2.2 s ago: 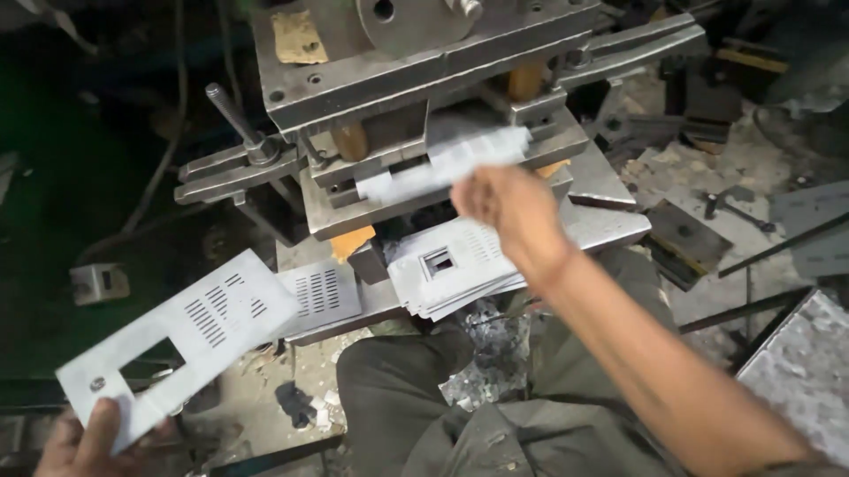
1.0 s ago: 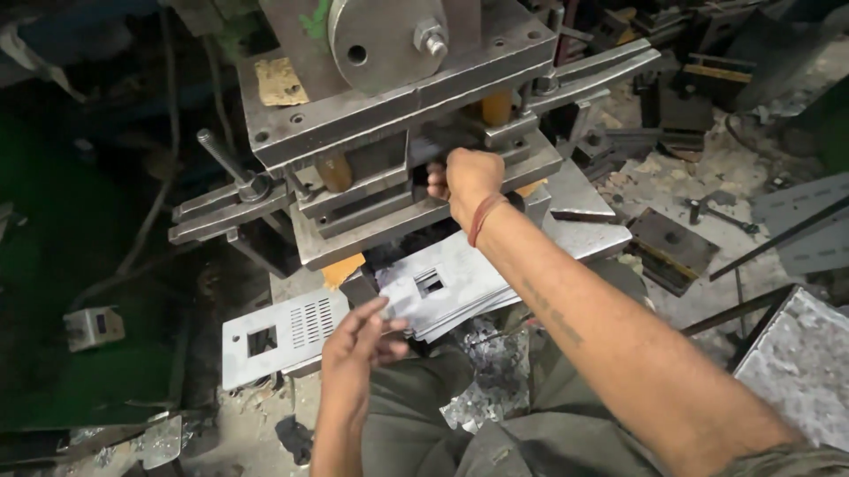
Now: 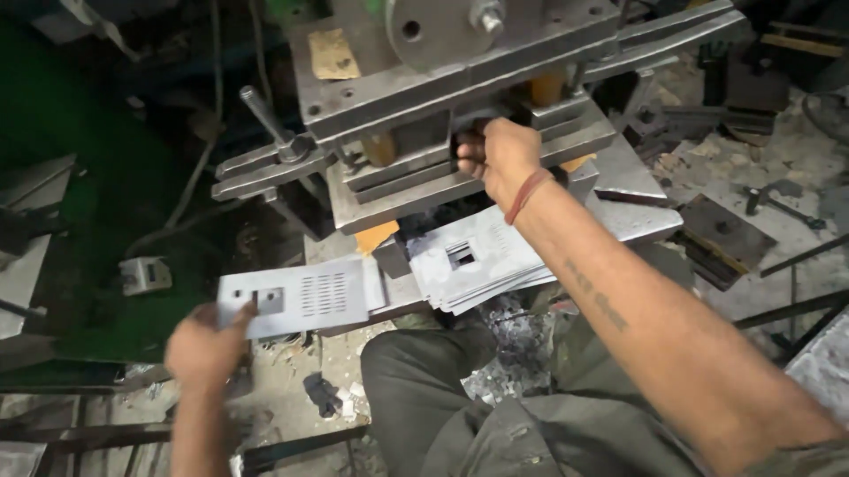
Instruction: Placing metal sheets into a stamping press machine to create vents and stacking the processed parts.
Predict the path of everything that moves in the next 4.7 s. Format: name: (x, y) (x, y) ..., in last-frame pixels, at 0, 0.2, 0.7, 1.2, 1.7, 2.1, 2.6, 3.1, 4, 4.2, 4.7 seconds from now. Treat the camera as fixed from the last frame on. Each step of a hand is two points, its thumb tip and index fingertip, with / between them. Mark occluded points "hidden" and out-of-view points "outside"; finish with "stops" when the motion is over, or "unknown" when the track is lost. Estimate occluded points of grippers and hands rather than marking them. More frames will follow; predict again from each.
vented metal sheet: (475, 125) (467, 164) (480, 203) (494, 241) (494, 241) (470, 264) (485, 271) (489, 277) (511, 291) (514, 292) (547, 374)
vented metal sheet: (292, 299) (257, 317) (456, 243) (381, 260) (320, 361) (299, 369) (298, 376) (302, 373) (320, 391) stops
left hand: (247, 313)/(221, 318) (187, 336)/(181, 338) (396, 275)/(389, 263) (319, 320)/(313, 298) (264, 426)/(260, 415) (253, 432)/(250, 422) (252, 440)/(249, 432) (255, 432)/(254, 425) (259, 443)/(253, 436) (250, 451)/(247, 443) (248, 459)/(245, 455)
right hand: (492, 122)/(474, 127) (509, 171)/(496, 180) (503, 283)/(492, 280) (589, 275)/(581, 274) (575, 254)/(568, 255) (595, 275)/(580, 281) (558, 293)/(547, 298) (567, 300)/(551, 302) (575, 307)/(561, 309) (579, 308)/(558, 302) (590, 365)/(584, 382)

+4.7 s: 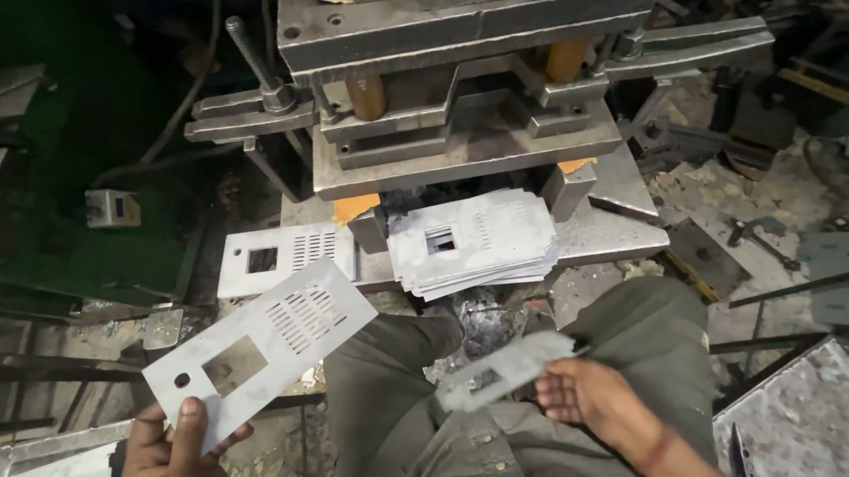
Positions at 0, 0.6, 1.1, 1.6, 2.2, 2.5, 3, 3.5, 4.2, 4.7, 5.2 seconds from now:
vented metal sheet: (507, 370) (482, 311) hidden hidden hidden hidden hidden hidden hidden hidden hidden
vented metal sheet: (261, 352) (256, 367) (290, 340) (417, 137) (489, 73) (496, 67) (490, 63) (475, 78) (479, 224) (464, 234) (464, 234)
vented metal sheet: (285, 257) (285, 257) (285, 257) (285, 257) (285, 257) (285, 257) (285, 257) (285, 257) (278, 253) (266, 263) (234, 267)
left hand: (186, 409)/(185, 405) (176, 429)/(177, 418) (218, 403)/(219, 392) (391, 227)/(387, 213) (390, 186)/(410, 178) (404, 289)/(419, 273) (416, 327)/(427, 308) (258, 264)/(212, 263) (241, 264)/(218, 285) (234, 276)/(204, 292) (200, 276)/(179, 280)
right hand: (552, 366)/(543, 381) (488, 322)/(482, 322) (465, 315)/(455, 321) (487, 260)/(474, 256) (506, 115)/(493, 113) (504, 111)/(493, 98) (498, 119)/(484, 110) (499, 113)/(479, 116) (520, 265)/(505, 271) (480, 315)/(475, 334) (481, 330)/(475, 341)

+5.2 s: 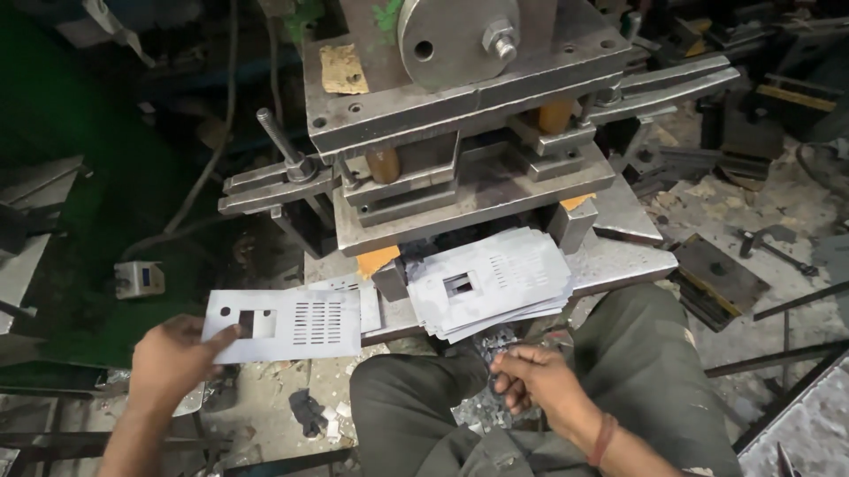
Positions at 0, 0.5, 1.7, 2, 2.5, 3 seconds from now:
vented metal sheet: (283, 323) (301, 357) (445, 369) (439, 361) (447, 354) (444, 381)
left hand: (232, 335)/(212, 342) (248, 414)/(232, 412) (410, 399)/(393, 357) (404, 385)/(389, 339) (373, 339)/(378, 307) (417, 374)/(438, 333)
right hand: (500, 362)/(495, 373) (443, 435)/(429, 410) (485, 389)/(467, 379) (483, 386)/(463, 369) (480, 355)/(469, 353) (467, 429)/(491, 341)

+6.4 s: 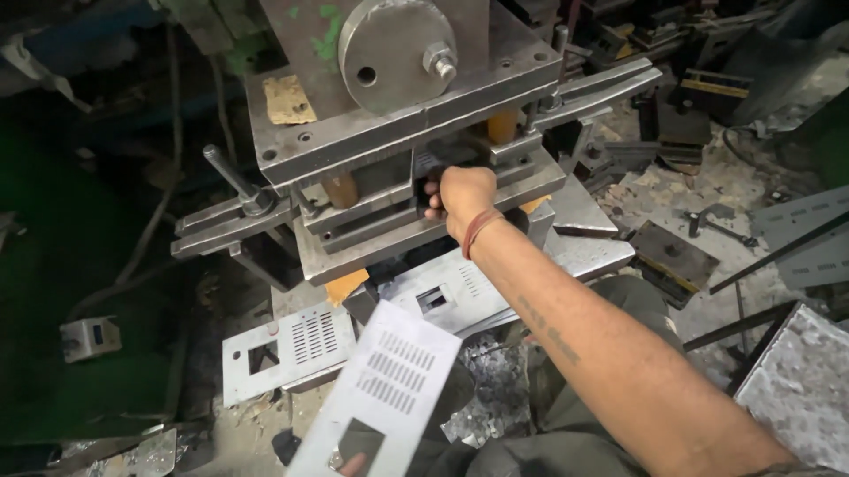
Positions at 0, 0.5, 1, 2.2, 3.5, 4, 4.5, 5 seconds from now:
vented metal sheet: (430, 164) (432, 171) (451, 284) (452, 301) (452, 301) hidden hidden hidden
vented metal sheet: hidden hidden (307, 400) (432, 173) (430, 176) (457, 302) (451, 307) (451, 307)
vented metal sheet: (288, 350) (288, 350) (288, 350) (288, 350) (286, 354) (227, 393) (448, 234) (438, 166)
right hand: (452, 182)/(433, 182) (454, 178)/(434, 184) (493, 310)/(480, 316) (456, 190)/(442, 182) (452, 186)/(434, 178) (496, 326)/(493, 346) (486, 247)/(478, 251) (453, 188)/(438, 182)

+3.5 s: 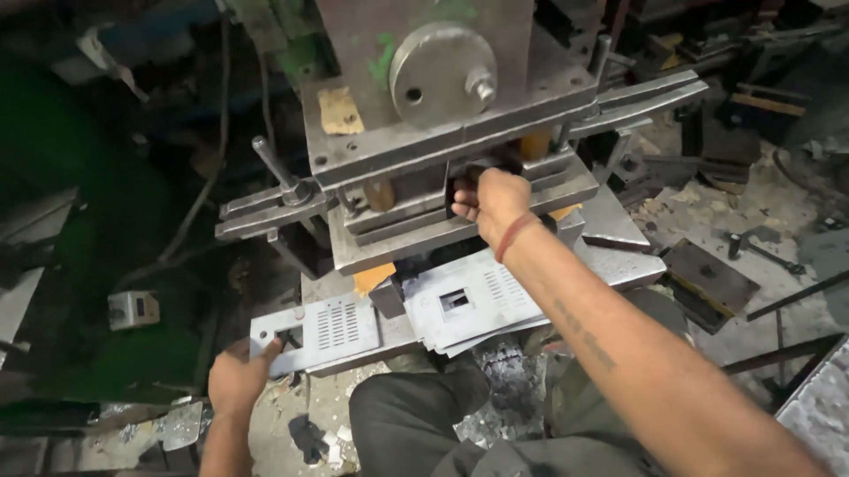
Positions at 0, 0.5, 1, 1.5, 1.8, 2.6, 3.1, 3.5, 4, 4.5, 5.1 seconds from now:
vented metal sheet: (466, 172) (482, 297) (477, 301) (477, 301) (477, 301) (477, 301) (477, 301) hidden hidden hidden hidden
vented metal sheet: (314, 334) (259, 363) (479, 230) (475, 163) (473, 160) (468, 175) (484, 243) (483, 269) (481, 297) stops
vented metal sheet: hidden hidden (310, 337) (310, 337) (310, 337) (302, 333) (246, 369) (466, 271) (474, 166) (474, 163) (472, 170)
left hand: (276, 344)/(253, 349) (189, 405)/(185, 397) (414, 245)/(413, 243) (399, 333)/(411, 316) (368, 364)/(373, 342) (255, 348)/(231, 352) (180, 429)/(177, 421) (398, 305)/(394, 294) (429, 295)/(435, 276) (350, 372)/(353, 359) (274, 349)/(254, 358)
right hand: (486, 184)/(468, 175) (520, 324)/(515, 344) (516, 244)/(508, 249) (487, 186)/(472, 180) (481, 185)/(466, 181) (484, 182)/(468, 187) (526, 269)/(516, 272) (518, 307)/(507, 304) (488, 186)/(483, 177) (488, 188)/(473, 181) (494, 181)/(479, 186)

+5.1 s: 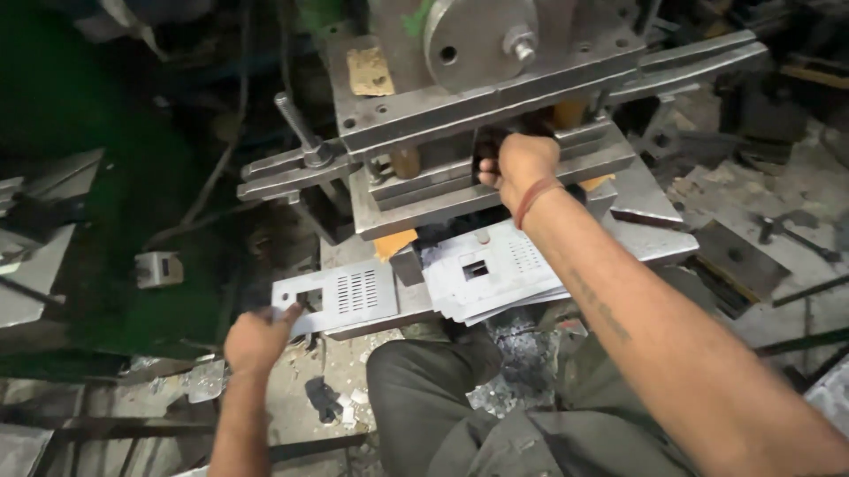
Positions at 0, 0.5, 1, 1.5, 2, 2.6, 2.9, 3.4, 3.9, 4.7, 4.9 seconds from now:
vented metal sheet: (495, 136) (508, 256) (497, 265) (497, 265) (497, 265) (497, 265) hidden hidden hidden hidden hidden
vented metal sheet: (334, 297) (276, 314) (495, 196) (490, 132) (491, 133) (480, 168) (506, 254) (495, 268) stops
vented metal sheet: hidden hidden (332, 299) (332, 299) (332, 299) (284, 310) (290, 314) (500, 188) (492, 134) (490, 139) (500, 136)
vented metal sheet: hidden hidden hidden hidden hidden (330, 302) (330, 302) (330, 302) (330, 302) (331, 296) (307, 298)
left hand: (293, 311)/(273, 320) (214, 353)/(211, 343) (437, 217)/(444, 214) (424, 286)/(434, 268) (281, 312)/(247, 310) (223, 326)/(210, 327) (228, 366)/(222, 354) (435, 206)/(439, 213) (412, 309)/(421, 293) (290, 310)/(270, 319) (253, 311)/(241, 309)
right hand: (519, 148)/(502, 152) (551, 281)/(542, 297) (541, 209)/(528, 209) (517, 148)/(501, 144) (510, 155)/(494, 148) (522, 171)/(508, 176) (546, 280)/(535, 299) (538, 200)/(530, 205) (509, 153)/(495, 148) (512, 146)/(497, 151) (513, 151)/(495, 156)

